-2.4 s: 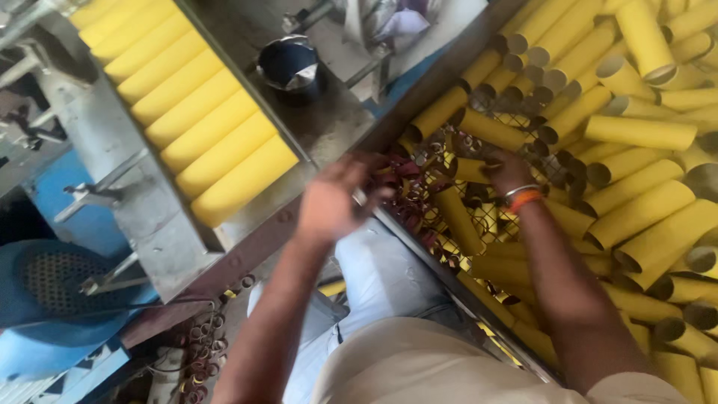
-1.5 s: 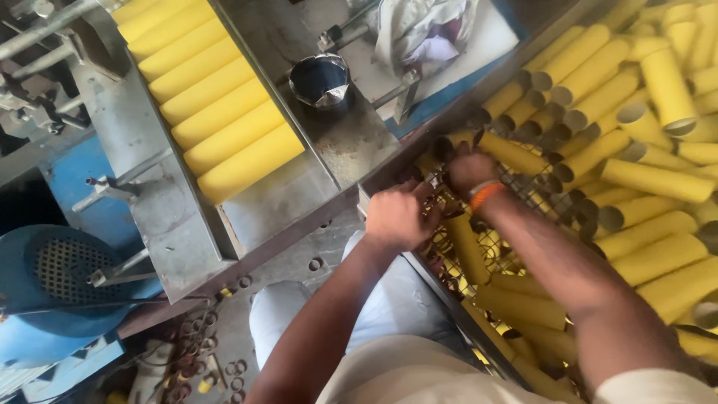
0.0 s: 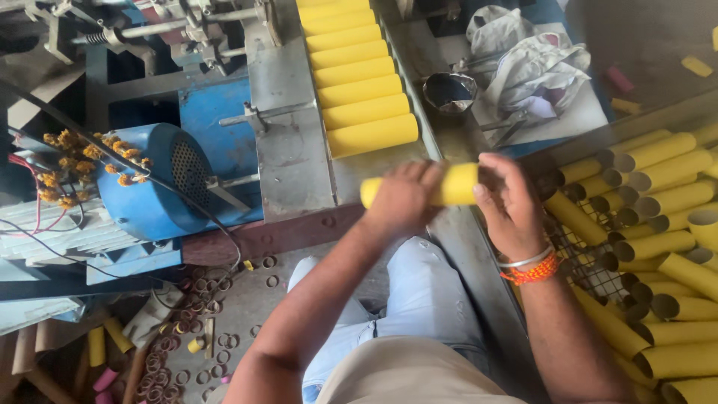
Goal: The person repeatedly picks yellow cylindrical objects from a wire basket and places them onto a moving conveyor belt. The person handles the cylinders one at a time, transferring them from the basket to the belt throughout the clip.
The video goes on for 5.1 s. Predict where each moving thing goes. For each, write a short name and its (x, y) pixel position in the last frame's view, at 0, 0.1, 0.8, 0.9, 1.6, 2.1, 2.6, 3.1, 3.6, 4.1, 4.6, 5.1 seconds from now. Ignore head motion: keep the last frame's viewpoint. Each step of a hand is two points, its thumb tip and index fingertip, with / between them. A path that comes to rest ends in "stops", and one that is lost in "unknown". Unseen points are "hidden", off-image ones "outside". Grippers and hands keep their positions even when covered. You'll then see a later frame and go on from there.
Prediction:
yellow cardboard tube: (421, 186) (386, 171) (365, 122) stops
pair of yellow cardboard tubes: hidden hidden hidden hidden (548, 216) (555, 211) (510, 150) (365, 140) (371, 98) stops
pair of yellow cardboard tubes: hidden hidden hidden hidden hidden hidden hidden hidden hidden (545, 295) (549, 329) (579, 254)
left hand: (439, 213)/(442, 161) (405, 191)/(406, 148) (510, 236)/(516, 215) (503, 233)/(504, 214) (502, 227)/(487, 216) (510, 212)/(504, 205) (469, 240)/(449, 231) (376, 166)/(356, 119) (525, 232)/(526, 198) (518, 239)/(522, 216) (521, 243)/(521, 220) (531, 242)/(537, 217)
right hand: (479, 190)/(486, 161) (499, 188)/(507, 163) (483, 257)/(485, 245) (476, 251)/(477, 245) (561, 230)/(574, 220) (585, 216)/(609, 214) (571, 146)/(590, 117) (434, 133)/(435, 122) (524, 256)/(538, 239) (564, 286)/(586, 273) (581, 336)/(602, 335) (620, 262)/(639, 233)

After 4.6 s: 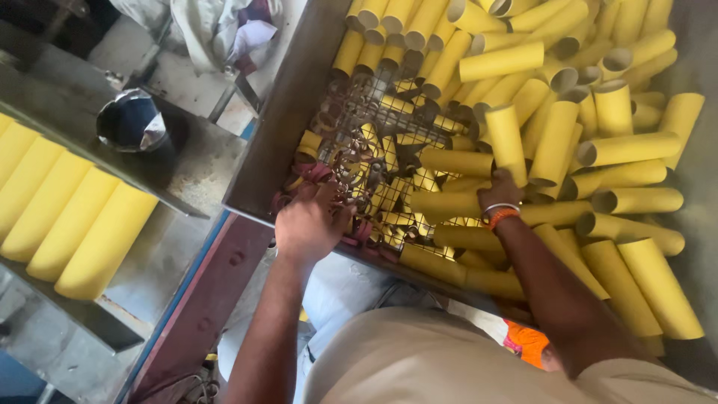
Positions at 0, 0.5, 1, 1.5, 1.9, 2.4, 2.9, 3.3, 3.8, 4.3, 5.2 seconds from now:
pair of yellow cardboard tubes: (454, 209) (400, 180) (112, 229) (142, 235) (65, 246) stops
pair of yellow cardboard tubes: hidden hidden hidden hidden (443, 183) (452, 188) (481, 185) (350, 162) (107, 279) (117, 248) (70, 255)
left hand: (352, 208)/(336, 186) (345, 220)/(332, 192) (156, 266)/(60, 270) (163, 249)/(121, 234) (331, 234)/(317, 198) (354, 223)/(350, 205) (354, 218)/(341, 206) (314, 247)/(309, 236) (183, 286)/(98, 290) (178, 252)/(110, 221) (341, 227)/(328, 197)
right hand: (481, 190)/(494, 174) (441, 149)/(431, 117) (157, 157)/(125, 134) (313, 148)/(309, 138) (452, 180)/(453, 159) (468, 161)/(475, 133) (499, 156)/(497, 148) (411, 113)/(399, 94) (166, 185)/(142, 165) (301, 137)/(301, 122) (435, 134)/(440, 125)

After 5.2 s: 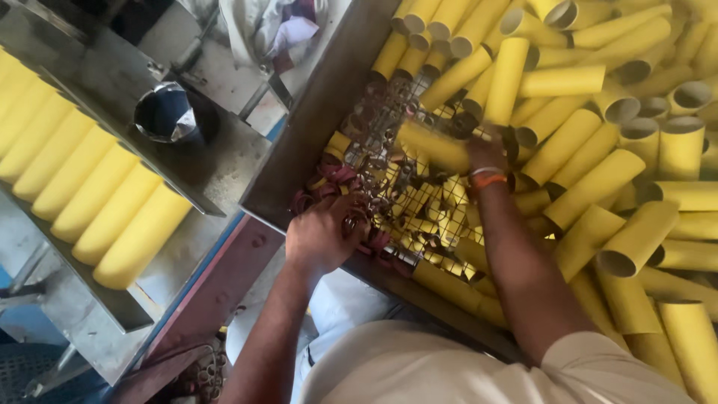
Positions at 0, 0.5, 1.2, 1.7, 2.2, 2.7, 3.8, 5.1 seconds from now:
pair of yellow cardboard tubes: (440, 146) (438, 123) (259, 181) (167, 231) (119, 221) stops
pair of yellow cardboard tubes: hidden hidden hidden hidden hidden (481, 259) (327, 182) (80, 245)
left hand: (362, 225)/(353, 194) (365, 219)/(352, 196) (255, 308)/(247, 314) (199, 251)/(126, 217) (229, 227)/(190, 192) (362, 224)/(352, 197) (291, 275)/(275, 258) (278, 276)/(272, 249)
right hand: (470, 140)/(477, 131) (466, 136)/(467, 130) (302, 140)/(291, 97) (172, 199)/(156, 194) (442, 166)/(439, 153) (452, 212)/(451, 194) (407, 110)/(391, 84) (436, 182)/(440, 172)

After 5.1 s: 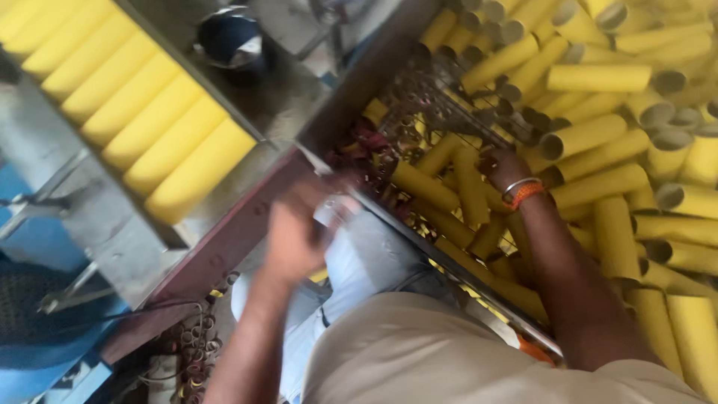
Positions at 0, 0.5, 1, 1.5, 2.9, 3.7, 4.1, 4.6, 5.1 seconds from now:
pair of yellow cardboard tubes: (449, 186) (435, 189) (436, 203) (361, 116) (160, 165) stops
pair of yellow cardboard tubes: hidden hidden hidden hidden (464, 182) (447, 170) (351, 80) (279, 159) (253, 168)
left hand: (358, 206)/(355, 179) outside/(487, 395) (284, 327)/(315, 284) (229, 264)/(212, 256) (390, 201)/(375, 144) (395, 205)/(389, 176) (304, 249)/(291, 237) (195, 271)/(189, 269) (226, 238)/(157, 201)
right hand: (475, 163)/(478, 155) (437, 162)/(437, 152) (432, 161)/(421, 153) (438, 53)/(433, 15) (453, 174)/(460, 143) (454, 147)/(432, 135) (431, 42)/(425, 16) (307, 119)/(297, 101) (281, 119)/(274, 103)

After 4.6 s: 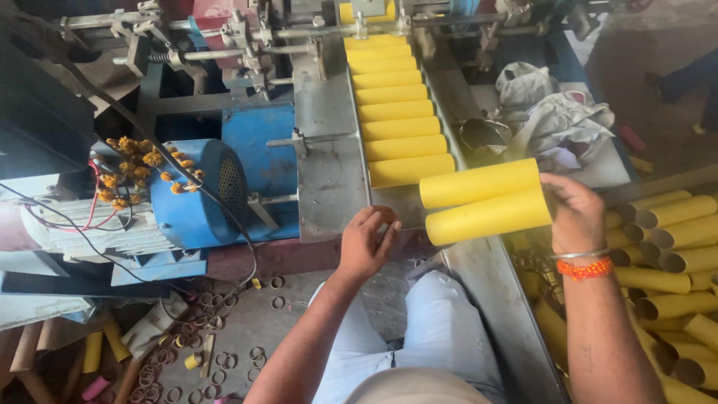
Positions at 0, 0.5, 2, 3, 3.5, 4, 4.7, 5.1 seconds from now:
pair of yellow cardboard tubes: (485, 201) (457, 195) (401, 141) (401, 141) (401, 141) (401, 141) (401, 141) hidden
pair of yellow cardboard tubes: hidden hidden (496, 318) (555, 216) (411, 186) (395, 151) stops
yellow cardboard tube: hidden hidden hidden hidden hidden (562, 282) (548, 266) (566, 266)
left hand: (397, 225)/(392, 221) (424, 221)/(408, 169) (547, 260)/(545, 241) (419, 257)/(417, 249) (426, 219)/(413, 155) (452, 223)/(455, 175) (541, 281)/(538, 251) (548, 294)/(544, 272)
right hand: (539, 191)/(536, 177) (503, 181)/(503, 170) (491, 269)/(487, 257) (629, 222)/(633, 206) (444, 170)/(445, 157) (590, 293)/(591, 289) (534, 308)/(526, 281) (545, 282)/(553, 266)

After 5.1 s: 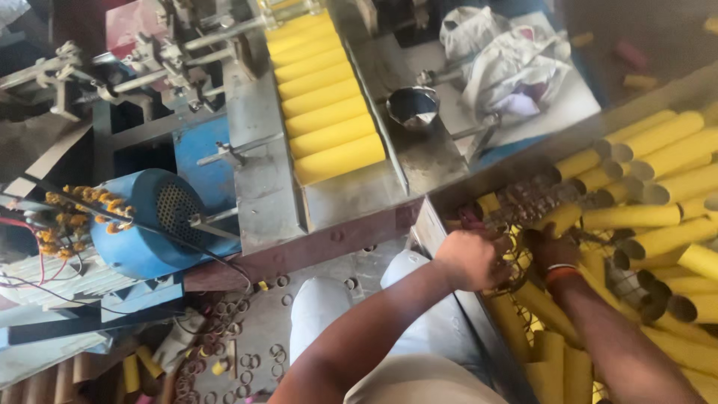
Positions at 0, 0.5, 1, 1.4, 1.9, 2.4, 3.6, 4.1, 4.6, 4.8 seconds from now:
yellow cardboard tube: (554, 222) (491, 254) (337, 209) (316, 168) (316, 168) (316, 168) (316, 168) (316, 168) hidden hidden
yellow cardboard tube: (569, 302) (537, 324) (397, 230) (371, 225) (334, 208) (313, 176) stops
pair of yellow cardboard tubes: hidden hidden hidden hidden hidden (510, 334) (521, 198) (324, 204) (322, 180) (322, 180)
left hand: (508, 275)/(504, 249) (491, 292)/(500, 226) (346, 226)/(343, 187) (351, 230)/(336, 192) (349, 220)/(342, 180) (489, 269)/(491, 250) (441, 317)/(449, 294) (346, 238)/(309, 191) (355, 213)/(344, 169) (446, 249)/(451, 211)
right hand: (535, 245)/(541, 224) (566, 316)/(565, 258) (451, 218)/(456, 186) (403, 218)/(410, 189) (517, 225)/(522, 213) (500, 295)/(493, 287) (602, 199)/(614, 172) (374, 163)/(372, 148) (462, 227)/(461, 220) (518, 277)/(518, 272)

